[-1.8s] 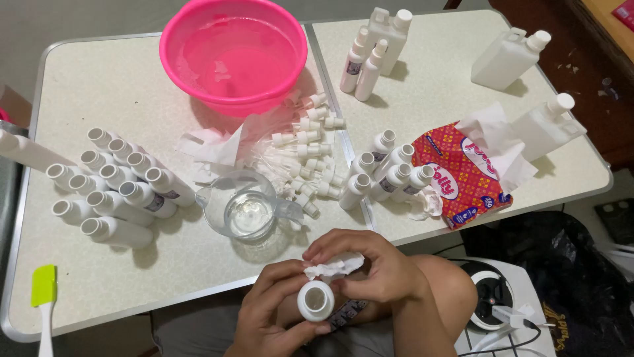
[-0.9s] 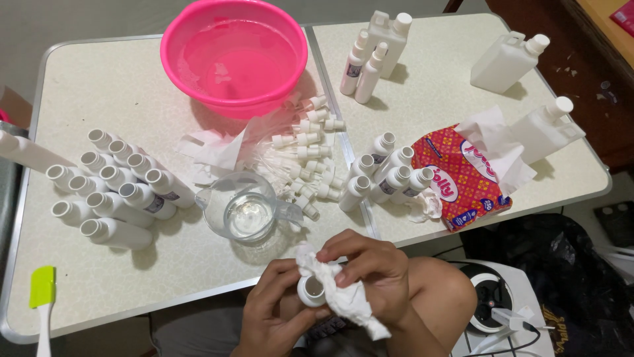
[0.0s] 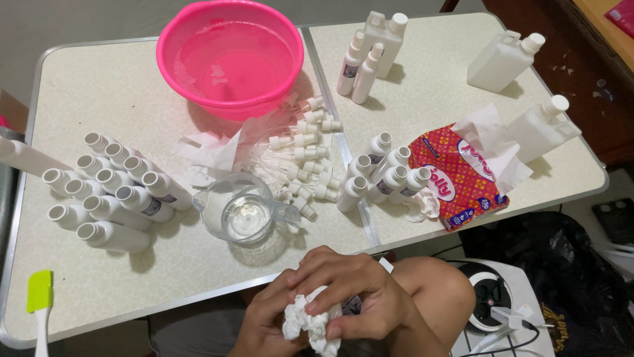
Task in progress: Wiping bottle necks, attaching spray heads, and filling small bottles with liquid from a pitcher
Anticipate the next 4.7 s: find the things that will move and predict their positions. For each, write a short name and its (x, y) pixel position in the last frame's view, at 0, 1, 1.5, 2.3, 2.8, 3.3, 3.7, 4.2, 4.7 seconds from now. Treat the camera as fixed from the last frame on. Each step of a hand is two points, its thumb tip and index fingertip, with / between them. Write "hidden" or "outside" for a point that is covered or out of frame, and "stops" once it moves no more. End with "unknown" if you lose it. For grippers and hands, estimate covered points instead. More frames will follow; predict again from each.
crumpled white tissue: (311, 319) (309, 312) (311, 339) (300, 354) (293, 324) (305, 322) (369, 261) (341, 279) (303, 323)
left hand: (326, 321)/(314, 310) (327, 318)/(316, 271) (325, 352)/(327, 337) (336, 326)/(337, 305) (327, 308)/(322, 317) (335, 334)/(325, 315) (336, 318)/(324, 305) (334, 308)/(326, 295) (338, 327)/(326, 319)
right hand: (326, 336)/(311, 313) (312, 313)/(312, 299) (332, 344)/(320, 335) outside (302, 327)/(306, 313) (323, 327)/(317, 309) (391, 262)/(383, 244) (364, 277)/(363, 258) (327, 341)/(322, 335)

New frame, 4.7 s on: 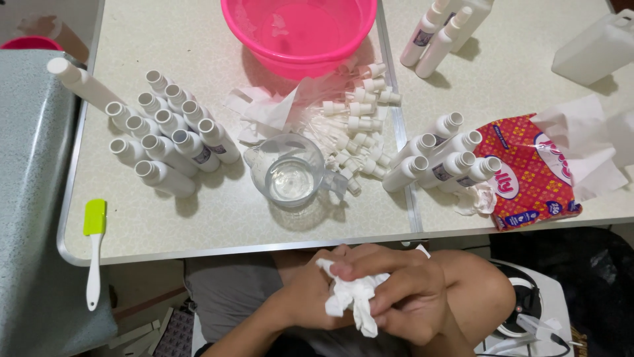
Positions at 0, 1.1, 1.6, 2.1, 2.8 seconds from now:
small white plastic bottle: hidden (347, 282) (352, 274) (352, 274) (336, 300)
crumpled white tissue: (353, 297) (380, 277) (393, 272) (396, 253) (356, 278)
left hand: (375, 305)/(363, 295) (371, 297)/(354, 285) (364, 284)/(368, 266) (371, 281)/(369, 265) (365, 303)/(370, 270)
right hand: (377, 319)/(372, 312) (393, 289)/(385, 279) (384, 271)/(379, 267) (410, 244)/(414, 241) (392, 304)/(384, 298)

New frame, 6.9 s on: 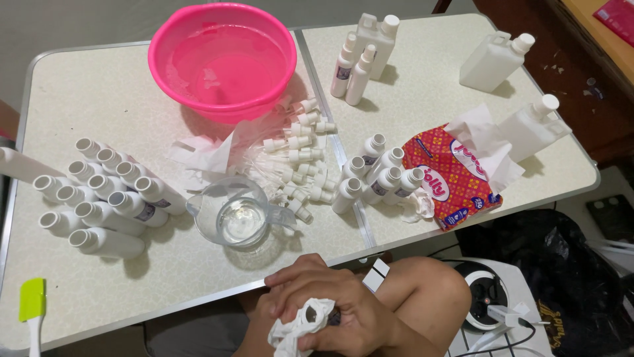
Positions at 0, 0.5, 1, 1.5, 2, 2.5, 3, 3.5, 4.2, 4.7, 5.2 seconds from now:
small white plastic bottle: hidden hidden (304, 331) (308, 323) (305, 308) (303, 317) (301, 327) (298, 337) (306, 315) (288, 294) (296, 289)
crumpled white tissue: (297, 328) (332, 341) (322, 312) (345, 294) (317, 282) (300, 331) (297, 304) (306, 341) (340, 283) (302, 301) (316, 287)
right hand: (300, 345)/(285, 320) outside/(293, 351) (312, 333)/(301, 310) (344, 294)/(338, 283) (321, 301)/(314, 278) (314, 349)/(299, 325) (294, 328)/(296, 300) (313, 354)/(305, 333) (352, 294)/(340, 276) (301, 319)/(303, 301) (322, 308)/(322, 292)

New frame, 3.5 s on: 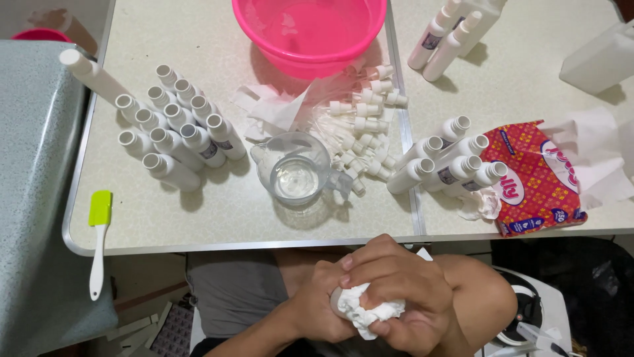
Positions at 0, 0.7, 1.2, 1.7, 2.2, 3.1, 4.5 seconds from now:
small white plastic bottle: (339, 301) (352, 283) (335, 259) (349, 256) (364, 282) (346, 282) (341, 284)
crumpled white tissue: (366, 308) (406, 260) (361, 268) (377, 258) (366, 246) (366, 260) (369, 276)
left hand: (376, 313)/(362, 301) (377, 289)/(370, 278) (365, 278)/(355, 261) (372, 262)/(361, 249) (378, 301)/(365, 292) (373, 290)/(356, 290) (360, 275)/(347, 285)
right hand: (374, 323)/(363, 301) (419, 275)/(406, 253) (356, 286)/(363, 269) (380, 281)/(381, 265) (397, 268)/(379, 257) (384, 283)/(373, 269) (376, 293)/(372, 283)

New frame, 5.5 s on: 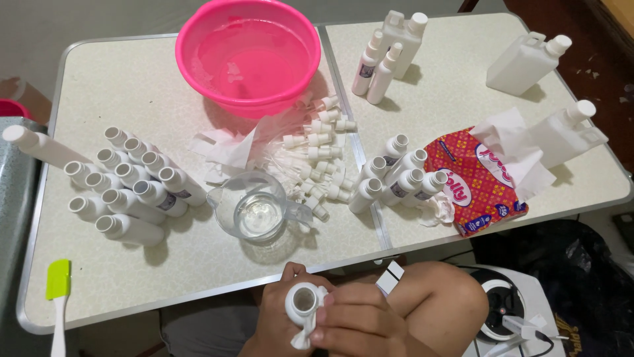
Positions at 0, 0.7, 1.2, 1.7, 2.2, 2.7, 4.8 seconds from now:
small white plastic bottle: (302, 303) (303, 314) (315, 297) (313, 301) (325, 299) (303, 314) (284, 302)
crumpled white tissue: (310, 322) (322, 298) (357, 240) (326, 310) (337, 310) (428, 232) (342, 229)
left hand: (325, 310)/(327, 305) (327, 312)/(313, 312) (347, 322)/(324, 275) (325, 322)/(314, 280) (330, 322)/(334, 278) (326, 344)/(303, 295) (295, 318)/(285, 284)
right hand: (330, 343)/(318, 327) (334, 340)/(319, 324) (369, 249)/(363, 248) (343, 321)/(332, 316) (359, 310)/(344, 307) (431, 243)/(439, 229) (434, 251)/(433, 247)

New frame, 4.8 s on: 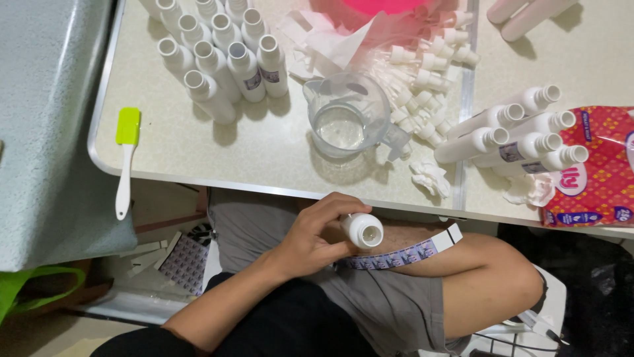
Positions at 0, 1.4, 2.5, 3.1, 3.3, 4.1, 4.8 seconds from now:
small white plastic bottle: (361, 227) (351, 212) (349, 210) (349, 193) (350, 192) (384, 204) (429, 218)
white spray head with dip tube: hidden hidden (447, 113) (543, 140) (569, 194) (487, 207) (506, 203)
left hand: (367, 246)/(368, 211) (353, 218)/(359, 187) (352, 211)/(357, 184) (358, 204)/(353, 169) (359, 202)/(352, 168) (380, 216)/(386, 179) (438, 241)/(445, 196)
right hand: (501, 230)/(499, 225) (441, 137)/(440, 136) (433, 120)/(442, 103) (546, 158)/(561, 124) (570, 213)/(580, 177) (462, 228)/(494, 182) (498, 227)/(538, 199)

